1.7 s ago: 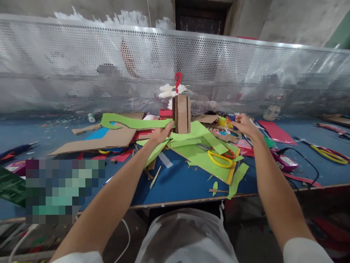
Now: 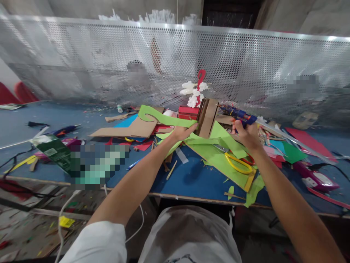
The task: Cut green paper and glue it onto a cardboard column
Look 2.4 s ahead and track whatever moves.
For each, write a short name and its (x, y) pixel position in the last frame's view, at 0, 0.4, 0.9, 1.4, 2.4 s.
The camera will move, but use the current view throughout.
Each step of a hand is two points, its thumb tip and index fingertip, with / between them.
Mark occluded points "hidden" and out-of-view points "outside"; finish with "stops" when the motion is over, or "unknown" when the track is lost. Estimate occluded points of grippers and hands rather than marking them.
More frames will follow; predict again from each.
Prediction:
blue hot glue gun: (241, 116) (241, 115) (240, 116) (232, 118) (228, 119)
left hand: (198, 123)/(193, 130) (201, 126)/(202, 129) (202, 127)/(202, 129) (200, 125)/(196, 131) (195, 122)/(190, 130)
right hand: (234, 119)/(230, 121) (236, 118)/(240, 123) (233, 118)/(236, 122) (228, 122)/(232, 121) (228, 122)/(232, 116)

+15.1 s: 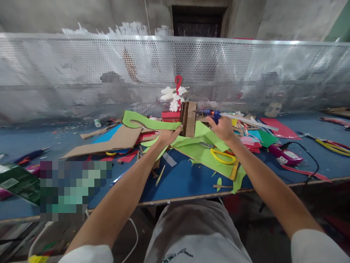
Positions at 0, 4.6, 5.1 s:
blue hot glue gun: (212, 114) (202, 123) (204, 123)
right hand: (206, 117)/(208, 120) (198, 125)/(201, 127) (200, 126)/(202, 127)

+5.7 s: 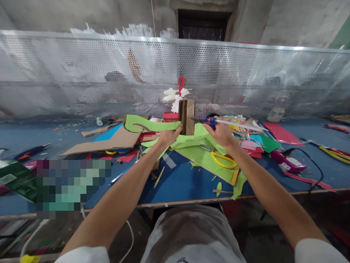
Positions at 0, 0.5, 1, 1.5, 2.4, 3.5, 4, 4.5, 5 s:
cardboard column with curved green piece: (185, 118) (191, 122) (177, 112) (174, 112) (173, 113) hidden (192, 121) stops
blue hot glue gun: (209, 121) (224, 110) (223, 116) (216, 132) (216, 134) hidden hidden hidden hidden
green paper strip: (212, 142) (212, 142) (212, 142) (212, 142) (196, 132) (203, 125) (207, 125) stops
left hand: (181, 125)/(181, 129) (186, 130)/(183, 133) (171, 119)/(170, 129) (169, 117)/(169, 128) (168, 118)/(169, 129) unknown
right hand: (204, 123)/(208, 125) (220, 113)/(217, 117) (212, 124)/(218, 124) (215, 136)/(220, 137) (193, 142)/(188, 142) (201, 126)/(199, 119) (202, 120)/(202, 113) stops

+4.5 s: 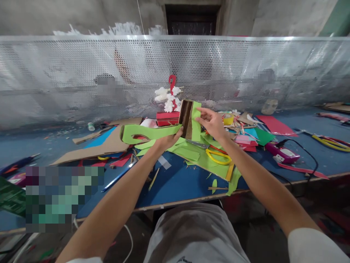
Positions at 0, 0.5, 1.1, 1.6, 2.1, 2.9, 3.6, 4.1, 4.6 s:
cardboard column with curved green piece: (186, 121) (187, 121) (191, 126) (192, 126) (188, 122) (182, 116) (181, 115) (178, 115) (182, 116)
green paper strip: (196, 121) (195, 122) (197, 128) (197, 127) (193, 121) (184, 114) (183, 114) (181, 113) (187, 114)
left hand: (184, 129)/(185, 127) (185, 129)/(185, 128) (187, 134)/(187, 131) (187, 134)/(189, 134) (182, 128)/(175, 140) (174, 123)/(171, 137) (173, 122)/(171, 136) (173, 121)/(170, 136) (177, 124)/(173, 137)
right hand: (194, 118)/(195, 109) (194, 118)/(193, 110) (199, 114)/(199, 108) (200, 113)/(200, 109) (193, 122)/(191, 108) (191, 137)/(180, 132) (190, 138)/(179, 133) (190, 135)/(180, 128) (186, 131)/(183, 109)

